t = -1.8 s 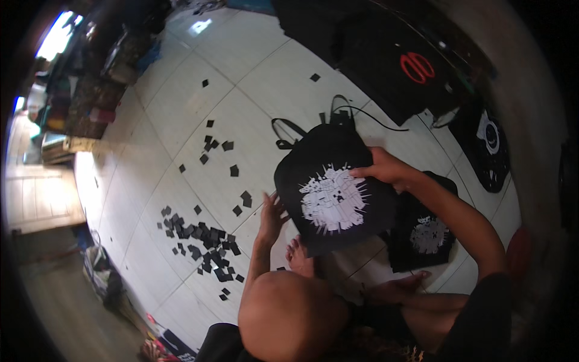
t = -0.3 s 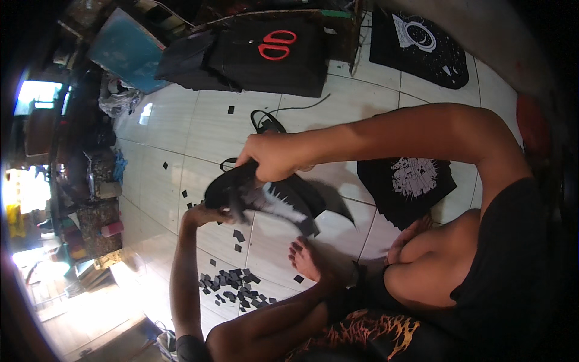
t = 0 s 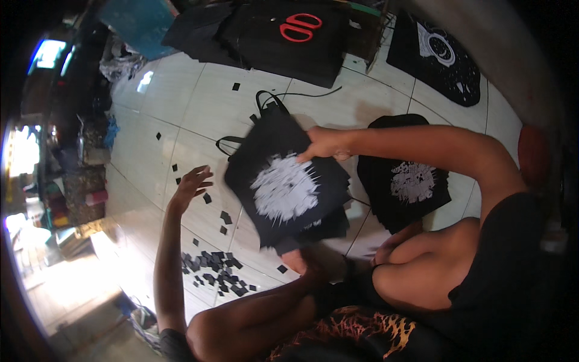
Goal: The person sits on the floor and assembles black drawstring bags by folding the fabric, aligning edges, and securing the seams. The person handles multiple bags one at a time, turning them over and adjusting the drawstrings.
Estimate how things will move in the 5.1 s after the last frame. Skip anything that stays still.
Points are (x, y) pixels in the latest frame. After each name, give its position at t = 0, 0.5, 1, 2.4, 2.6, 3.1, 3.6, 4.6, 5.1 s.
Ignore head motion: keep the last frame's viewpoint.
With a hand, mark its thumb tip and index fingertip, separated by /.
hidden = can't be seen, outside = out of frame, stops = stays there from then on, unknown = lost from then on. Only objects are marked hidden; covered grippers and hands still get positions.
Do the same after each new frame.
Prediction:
stack of black fabric panels with white print: (285, 186) (360, 133) (372, 130) (260, 179) (217, 200) (200, 235) (247, 264) (252, 272) (243, 270)
left hand: (210, 176)/(212, 171) (245, 205)/(236, 190) (254, 213)/(247, 205) (248, 304)/(247, 295) (243, 306)/(242, 297) (209, 340)/(201, 333) (219, 272)/(193, 263) (249, 290)/(237, 279) (239, 281)/(231, 271)
right hand: (292, 162)/(292, 153) (377, 111)/(379, 104) (383, 114)/(382, 94) (256, 153)/(261, 111) (188, 181)/(187, 147) (179, 225)/(171, 210) (237, 243)/(234, 233) (284, 277)/(264, 265) (264, 271)/(248, 262)

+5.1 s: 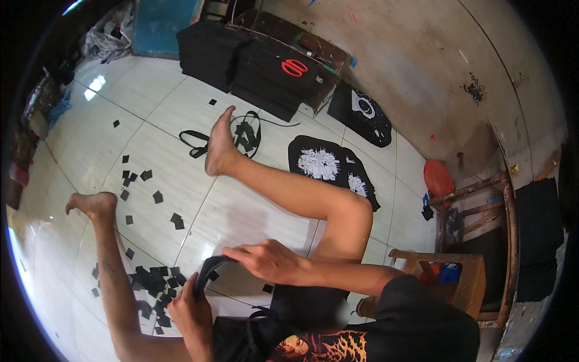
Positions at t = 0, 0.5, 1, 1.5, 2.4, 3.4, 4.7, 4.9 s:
stack of black fabric panels with white print: (214, 267) (215, 277) (204, 267) (222, 259) (208, 271) (216, 267) (220, 248) (232, 248)
left hand: (202, 289)/(194, 274) (197, 289)/(201, 277) (194, 277)/(192, 267) (202, 272)/(198, 269) (211, 284)/(182, 268) (244, 271)/(199, 258) (198, 264)/(165, 266) (206, 263)/(211, 258)
right hand: (242, 263)/(226, 250) (243, 269)/(225, 251) (240, 276)/(216, 262) (245, 248)/(241, 238) (235, 265)/(227, 241) (150, 256)/(147, 183) (235, 224)/(217, 220) (248, 228)/(242, 219)

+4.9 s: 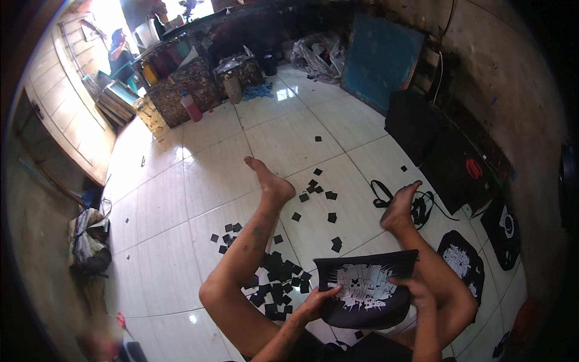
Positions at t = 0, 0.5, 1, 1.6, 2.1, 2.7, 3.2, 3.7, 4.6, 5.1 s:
stack of black fabric panels with white print: (365, 288) (374, 284) (368, 291) (355, 296) (354, 294) (360, 291) (356, 287) (356, 282) (368, 289) (364, 295)
left hand: (337, 286)/(339, 286) (342, 302)/(346, 288) (344, 300)/(345, 287) (355, 306)/(345, 278) (357, 306)/(347, 275) (359, 306)/(348, 275) (357, 302)/(335, 269) (336, 285)/(333, 278) (350, 304)/(342, 273) (359, 312)/(347, 274)
right hand: (390, 280)/(389, 272) (380, 295)/(380, 287) (384, 293)/(385, 283) (380, 305)/(376, 290) (345, 246)/(359, 221) (373, 254)/(372, 236) (378, 275)/(366, 267) (371, 284)/(372, 283) (375, 283)/(376, 273) (359, 322)/(367, 302)

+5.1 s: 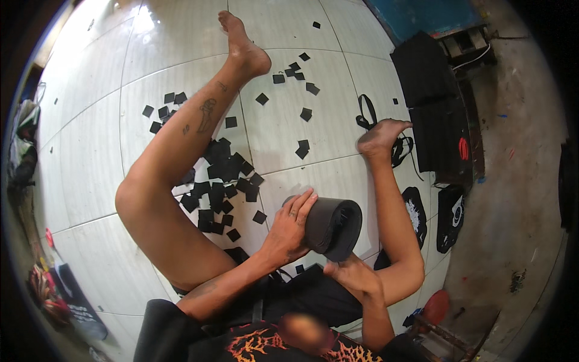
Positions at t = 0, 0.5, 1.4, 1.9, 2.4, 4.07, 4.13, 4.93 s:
stack of black fabric panels with white print: (327, 226) (319, 224) (328, 227) (328, 223) (327, 225) (299, 210) (293, 213) (308, 129)
left hand: (314, 243)/(317, 196) (311, 235)/(313, 193) (309, 237)/(315, 198) (313, 232)/(318, 196) (316, 242)/(313, 196) (282, 202)/(270, 201) (279, 200)/(262, 201) (300, 197)/(301, 170)
right hand: (322, 263)/(326, 233) (377, 190)/(382, 138) (362, 217)/(367, 191) (356, 221)/(341, 195) (362, 228)/(344, 206) (323, 220)/(325, 219) (310, 217)/(316, 222) (340, 148)/(352, 138)

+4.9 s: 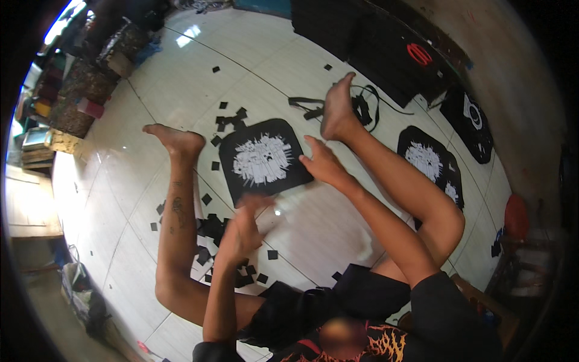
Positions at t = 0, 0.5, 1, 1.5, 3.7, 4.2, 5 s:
left hand: (280, 226)/(270, 203) outside outside outside (304, 286)/(306, 269) (325, 230)/(317, 208) (338, 228)/(323, 207)
right hand: (302, 154)/(308, 136) (343, 221)/(339, 213) (333, 215)/(327, 208) (333, 211)/(329, 206) (347, 223)/(344, 210) (448, 180)/(451, 184) (427, 177)/(433, 179)

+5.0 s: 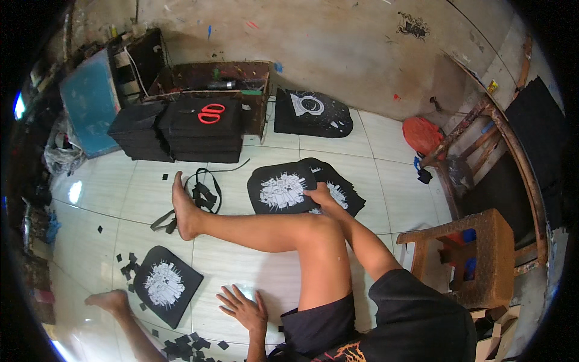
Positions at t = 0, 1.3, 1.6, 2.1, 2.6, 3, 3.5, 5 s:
pile of black fabric panels with white print: (336, 192) (331, 203) (331, 203) (332, 201) (331, 202) (321, 189) (320, 187) (260, 244)
right hand: (303, 192)/(313, 188) (321, 213)/(300, 186) (321, 209)/(301, 187) (320, 207)/(305, 188) (320, 205)/(310, 191) (312, 180)/(305, 163) (292, 208)/(293, 184) (279, 202)/(272, 173)

